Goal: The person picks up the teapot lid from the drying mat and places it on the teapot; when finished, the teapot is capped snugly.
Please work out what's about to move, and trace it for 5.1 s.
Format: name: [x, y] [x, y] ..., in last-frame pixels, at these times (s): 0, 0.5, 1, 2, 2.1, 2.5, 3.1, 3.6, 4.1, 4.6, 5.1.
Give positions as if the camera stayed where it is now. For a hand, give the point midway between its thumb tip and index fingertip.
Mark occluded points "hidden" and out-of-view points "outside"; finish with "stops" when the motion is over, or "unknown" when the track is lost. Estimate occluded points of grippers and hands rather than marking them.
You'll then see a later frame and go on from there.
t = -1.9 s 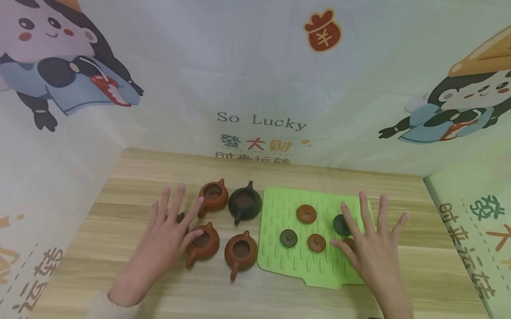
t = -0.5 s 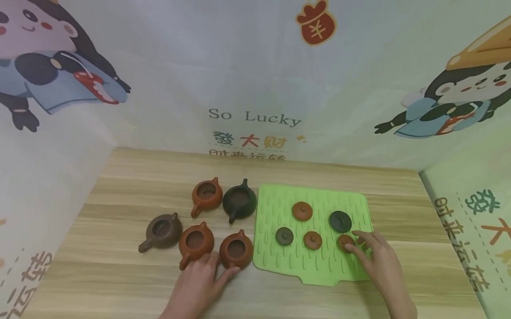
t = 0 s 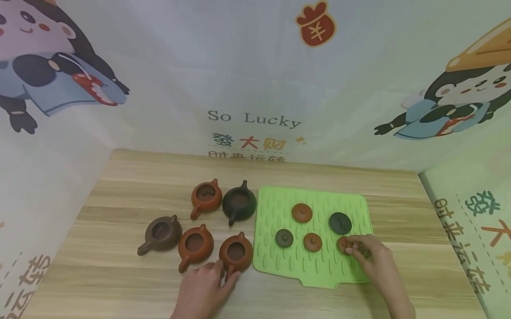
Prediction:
reddish-brown clay teapot lid: [345, 245] [345, 245] [342, 245] [329, 247] [326, 248] [315, 249] [298, 251] [283, 251] [264, 253] [256, 251] [247, 250]
right hand: [334, 240] [334, 240] [330, 239] [317, 242] [314, 243] [300, 245] [285, 246] [273, 245] [254, 247] [247, 245] [239, 242]

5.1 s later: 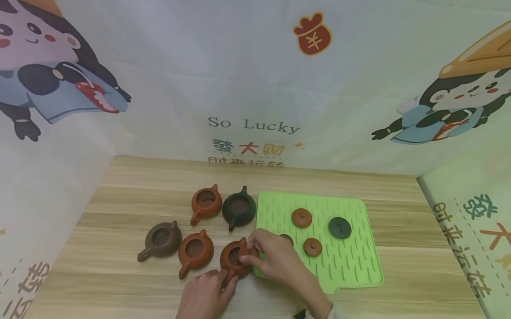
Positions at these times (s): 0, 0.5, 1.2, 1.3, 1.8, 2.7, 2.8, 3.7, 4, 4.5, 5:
reddish-brown clay teapot lid: [248, 255] [241, 255] [237, 255] stops
left hand: [228, 273] [229, 272] [229, 273] [229, 273] [229, 272] [228, 272] [228, 272] [229, 272] [224, 263] [224, 214] [228, 215]
right hand: [240, 247] [233, 245] [230, 247] [230, 247] [230, 247] [231, 247] [231, 247] [228, 243] [247, 230] [337, 206] [340, 215]

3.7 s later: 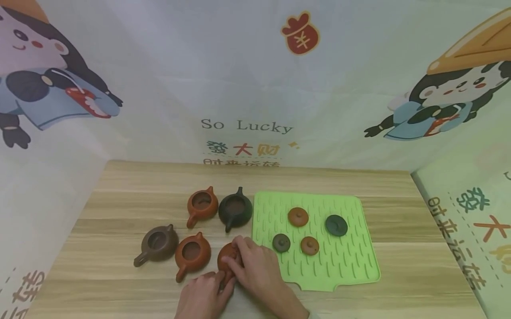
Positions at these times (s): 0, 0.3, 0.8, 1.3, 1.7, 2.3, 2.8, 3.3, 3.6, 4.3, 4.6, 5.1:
black clay teapot lid: [336, 226] [336, 226] [336, 226] [336, 226] [336, 226] [336, 226] [335, 225] [335, 226] [335, 226] [330, 226] [327, 227] [323, 226]
left hand: [227, 274] [221, 264] [221, 216] [225, 216] [226, 220] stops
right hand: [225, 244] [244, 231] [333, 204] [336, 213] [325, 218] [325, 218] [324, 222] [325, 222] [326, 222] [320, 222] [319, 224] [315, 223]

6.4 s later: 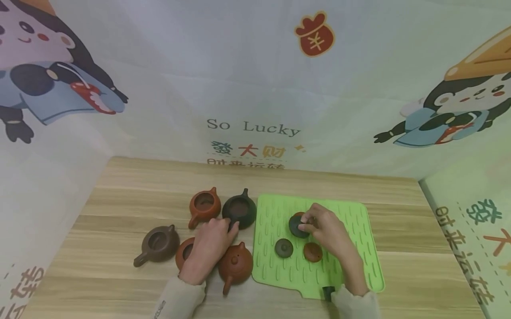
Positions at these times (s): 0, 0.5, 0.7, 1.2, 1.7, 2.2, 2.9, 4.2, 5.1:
black clay teapot lid: [299, 227] [286, 225] [281, 223] [266, 219] [251, 211] [242, 207] [238, 208] stops
left hand: [229, 222] [229, 223] [229, 223] [229, 223] [229, 223] [229, 224] [229, 224] [185, 226] [183, 269]
right hand: [291, 222] [278, 219] [273, 218] [260, 214] [247, 208] [238, 202] [235, 202] [292, 218] [303, 244]

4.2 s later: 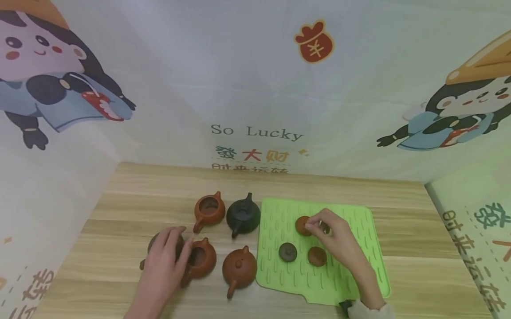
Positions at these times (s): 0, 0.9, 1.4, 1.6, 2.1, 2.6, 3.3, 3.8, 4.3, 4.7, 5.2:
reddish-brown clay teapot lid: [317, 256] [316, 257] [317, 256] [316, 259] [306, 259] [292, 260] [277, 260] [260, 257] [241, 256] [226, 254] [214, 252]
left hand: [189, 229] [188, 272] [193, 270] stops
right hand: [296, 221] [307, 248] [305, 249] [305, 250] [295, 251] [282, 252] [268, 252] [251, 250] [234, 248] [220, 246] [210, 244]

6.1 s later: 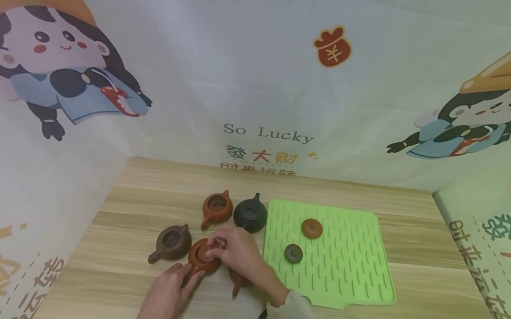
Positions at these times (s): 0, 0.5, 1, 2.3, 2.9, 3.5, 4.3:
reddish-brown clay teapot lid: [311, 229] [311, 229] [311, 229] [311, 229] [311, 228] [308, 228] [282, 219]
left hand: [198, 266] [198, 265] [198, 265] [200, 210] [209, 216] stops
right hand: [205, 244] [202, 245] [202, 247] [308, 218] [300, 221] [297, 221] [273, 213]

